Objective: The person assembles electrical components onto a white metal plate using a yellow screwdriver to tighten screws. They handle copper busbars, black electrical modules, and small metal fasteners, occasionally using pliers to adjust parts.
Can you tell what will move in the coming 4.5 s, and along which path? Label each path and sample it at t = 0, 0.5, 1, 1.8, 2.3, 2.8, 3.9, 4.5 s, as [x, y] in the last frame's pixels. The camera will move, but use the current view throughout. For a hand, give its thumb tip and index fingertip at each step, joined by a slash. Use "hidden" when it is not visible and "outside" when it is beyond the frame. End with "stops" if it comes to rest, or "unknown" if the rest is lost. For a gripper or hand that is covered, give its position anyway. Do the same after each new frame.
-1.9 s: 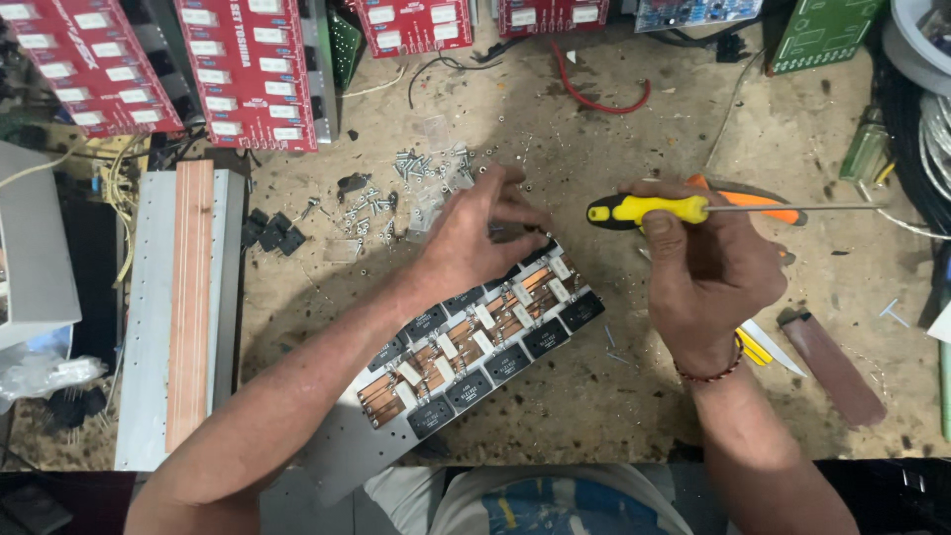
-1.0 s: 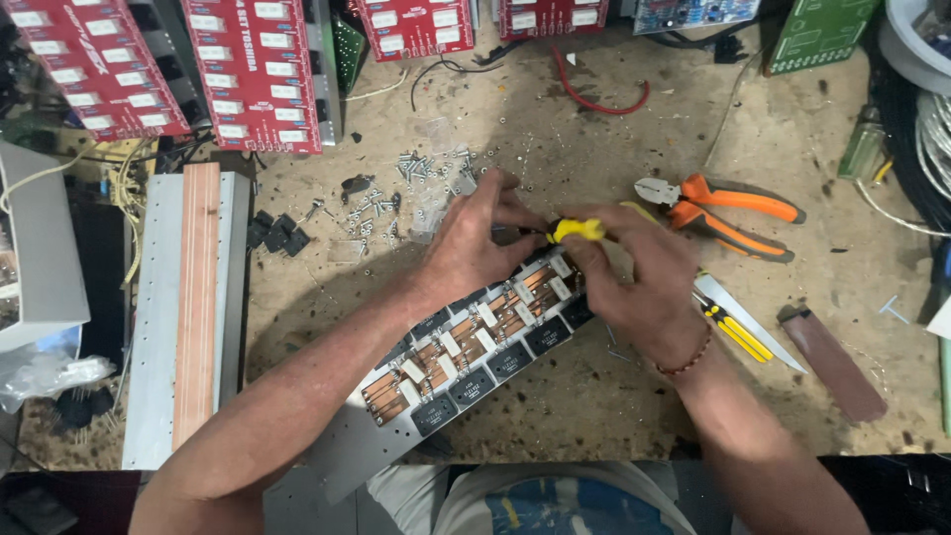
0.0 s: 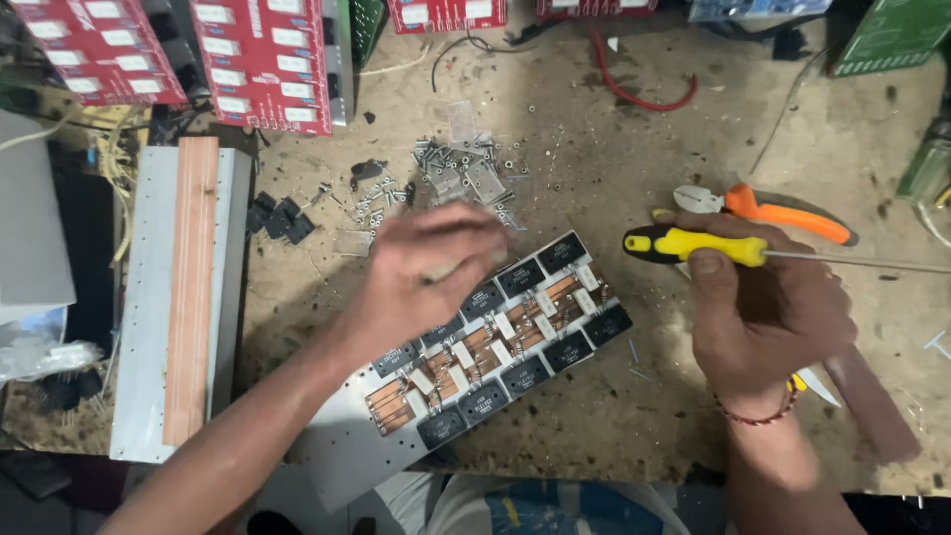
screwdriver with chunky yellow and black handle: [743, 251] [831, 275] [809, 342] [758, 386] [763, 372] [674, 345] [723, 344] [613, 403]
small metal punch: [443, 270] [564, 298] [545, 341] [562, 349] [573, 336] [569, 334] [394, 370] [226, 329]
left hand: [502, 248]/[518, 251] [598, 310]/[617, 311] [582, 328]/[613, 332] [595, 333]/[615, 336] [594, 339]/[595, 305] [594, 339]/[583, 303] [434, 382]/[444, 366] [252, 326]/[277, 315]
right hand: [709, 245]/[706, 216] [779, 268]/[765, 240] [759, 332]/[745, 323] [716, 388]/[701, 354] [714, 365]/[700, 342] [644, 346]/[656, 333] [711, 333]/[695, 350] [564, 398]/[554, 347]

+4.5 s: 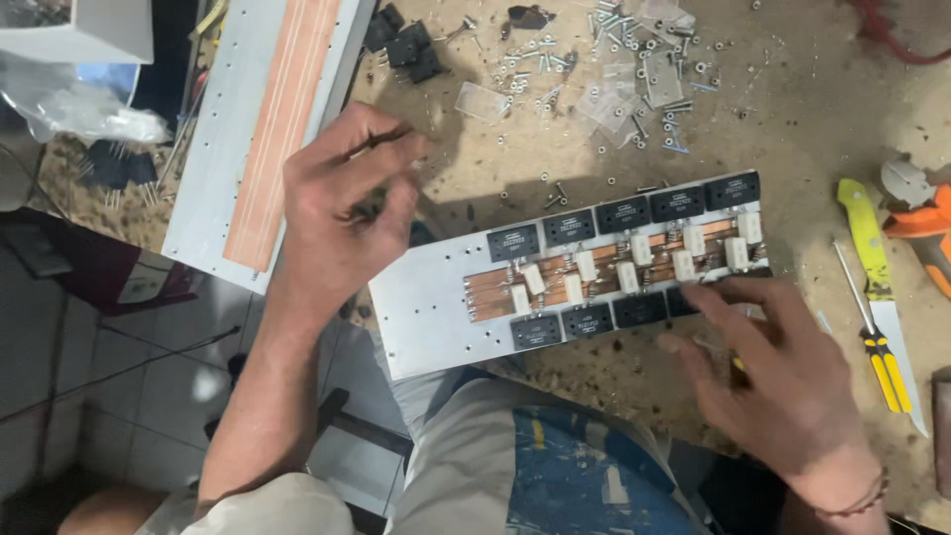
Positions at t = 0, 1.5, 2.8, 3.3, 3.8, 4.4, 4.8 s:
metal plate with black transistors and copper busbars: [572, 275] [572, 275] [572, 275] [572, 275] [570, 262] [561, 269] [596, 224]
screwdriver with chunky yellow and black handle: [739, 366] [634, 377] [568, 410] [792, 387] [889, 337] [827, 316] [918, 370]
small metal punch: [371, 149] [536, 326] [493, 341] [476, 330] [359, 280] [355, 274] [346, 193]
left hand: [404, 156]/[430, 153] [548, 338]/[540, 304] [519, 343]/[496, 313] [495, 342]/[478, 278] [360, 281]/[349, 247] [367, 266]/[357, 261] [353, 194]/[325, 169]
right hand: [674, 344]/[688, 290] [655, 376]/[609, 348] [582, 421]/[546, 372] [892, 382]/[757, 380] [859, 302]/[860, 301] [779, 278]/[770, 263] [858, 331]/[866, 285]

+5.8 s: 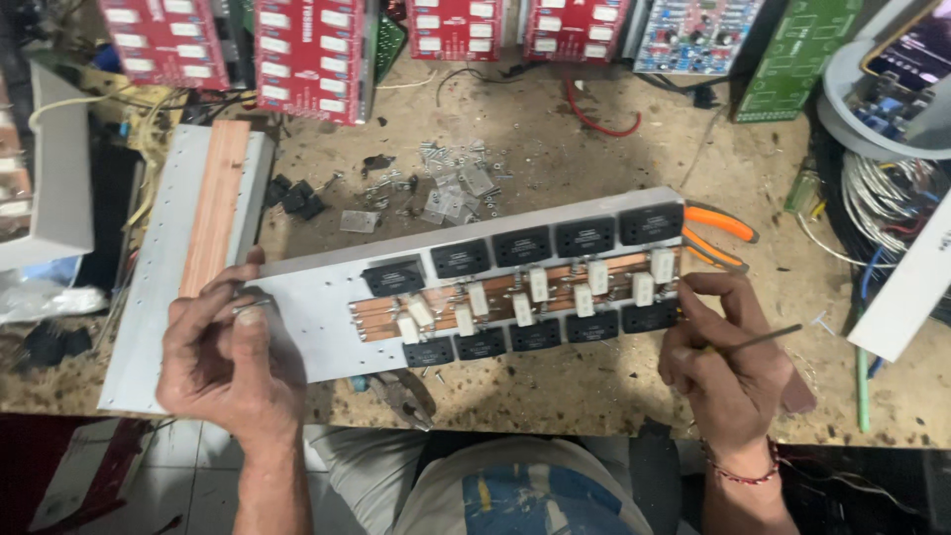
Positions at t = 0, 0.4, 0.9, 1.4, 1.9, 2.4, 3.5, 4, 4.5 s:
screwdriver with chunky yellow and black handle: [716, 351] [727, 344] [645, 330] [642, 307] [694, 294] [777, 274] hidden hidden hidden
small metal punch: [253, 305] [254, 319] [318, 335] [341, 325] [326, 239] [331, 238] hidden hidden hidden
left hand: [251, 311]/[230, 294] [254, 323]/[239, 305] [325, 334]/[311, 318] [346, 323]/[342, 310] [335, 245]/[336, 231] [332, 242]/[337, 222] [290, 299]/[295, 286] [107, 422]/[102, 410] [99, 336]/[89, 320]
right hand: [682, 348]/[680, 289] [698, 340]/[690, 287] [632, 298]/[616, 277] [619, 256]/[608, 233] [676, 291]/[674, 264] [769, 259]/[779, 247] [668, 248]/[659, 225] unknown

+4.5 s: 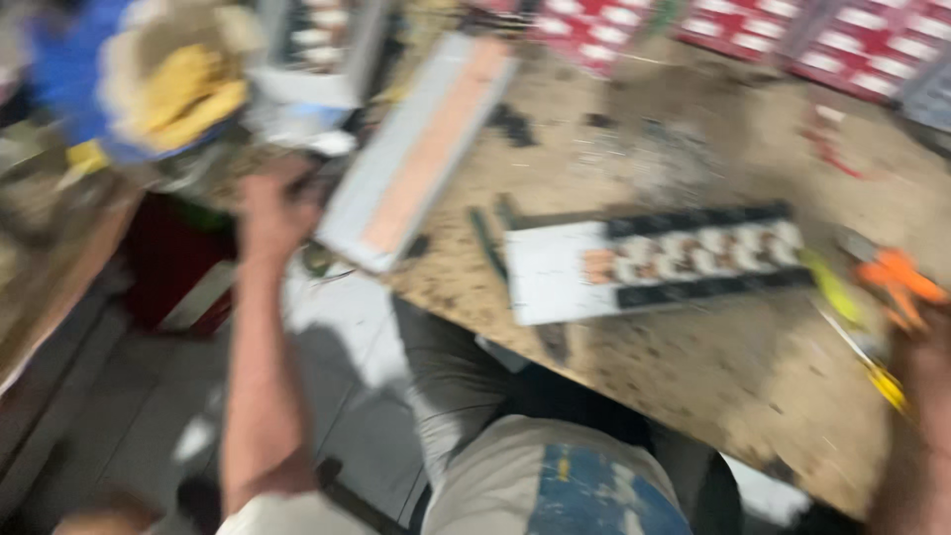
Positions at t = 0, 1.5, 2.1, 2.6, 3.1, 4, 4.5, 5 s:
metal plate with black transistors and copper busbars: [657, 263] [667, 263] [700, 317] [710, 320] [655, 275] [613, 247] [625, 247] [617, 243]
long screwdriver with yellow and black striped handle: hidden [865, 434] [749, 373] [790, 352] [797, 414] [698, 463] [686, 458] [693, 453]
left hand: [323, 182]/[322, 166] [622, 332]/[622, 218] [687, 418]/[609, 307] [597, 275]/[619, 262] [601, 236]/[647, 220] [559, 224]/[621, 200] [578, 226]/[630, 201] [568, 232]/[620, 200]

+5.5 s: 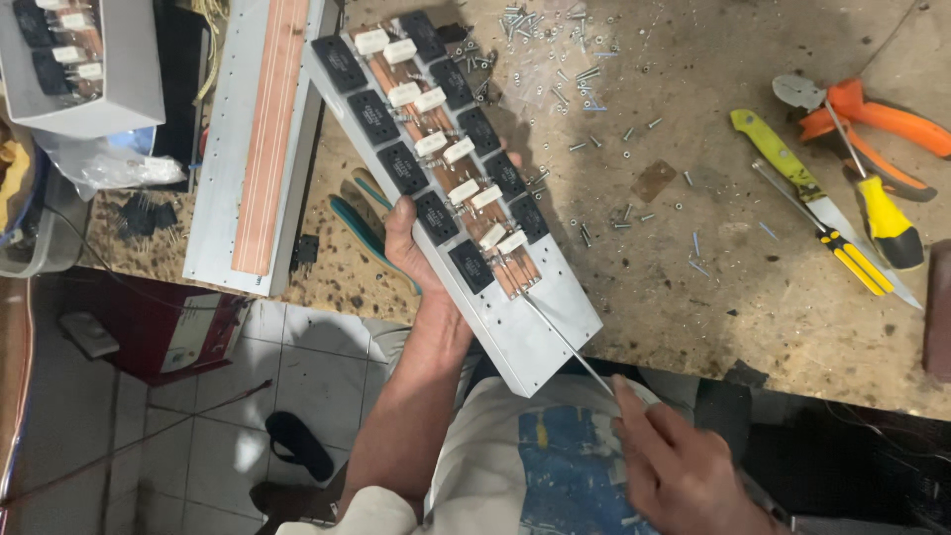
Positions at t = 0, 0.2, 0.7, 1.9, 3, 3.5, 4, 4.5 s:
metal plate with black transistors and copper busbars: [458, 201] [455, 203] [443, 206] [526, 190] [546, 170] stops
long screwdriver with yellow and black striped handle: [612, 392] [611, 388] [618, 385] [719, 324] hidden [182, 249] [188, 320] [353, 226]
pliers with teal and tan handles: [379, 235] [379, 235] [379, 235] [379, 235] [379, 235] [379, 235] [403, 247] [769, 177]
left hand: [408, 201]/[459, 142] [407, 199]/[455, 137] [387, 205]/[458, 140] [485, 164]/[497, 151] [488, 320]/[467, 262] [216, 271]/[221, 246] [206, 346]/[199, 285] [385, 236]/[359, 192]
right hand: [624, 436]/[621, 385] [619, 426]/[617, 378] [661, 444]/[626, 380] [675, 353]/[713, 279] [699, 310]/[700, 271] [517, 333]/[464, 267] [439, 279]/[370, 288] [634, 218]/[592, 222]

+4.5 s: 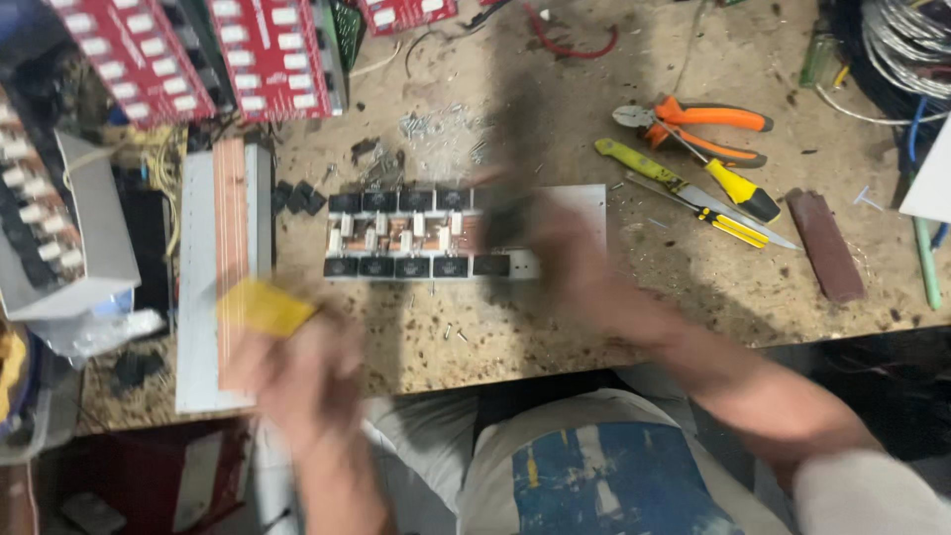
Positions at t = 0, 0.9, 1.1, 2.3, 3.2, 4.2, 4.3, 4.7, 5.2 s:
metal plate with black transistors and copper busbars: [467, 232] [467, 232] [467, 232] [467, 232] [467, 232] [467, 232] [467, 232] [434, 244] [437, 244]
long screwdriver with yellow and black striped handle: [297, 317] [683, 232] [680, 225] [656, 196] [634, 212] [606, 221] [625, 222] [620, 227] [617, 224]
pliers with teal and tan handles: [513, 201] [774, 255] [809, 269] [797, 237] [766, 236] [627, 210] stops
left hand: [326, 317]/[295, 289] [729, 217]/[729, 210] [721, 212]/[725, 201] [683, 186]/[691, 185] [668, 207]/[671, 206] [576, 196]/[594, 189] [413, 240]/[410, 201] [356, 239]/[325, 208] [357, 240]/[327, 209]
right hand: [503, 247]/[486, 259] [780, 336]/[770, 263] [794, 335]/[808, 246] [786, 215]/[803, 236] [739, 276]/[767, 202] [667, 235]/[686, 174] [645, 238]/[631, 200] [630, 234]/[634, 231] [630, 225]/[640, 244]

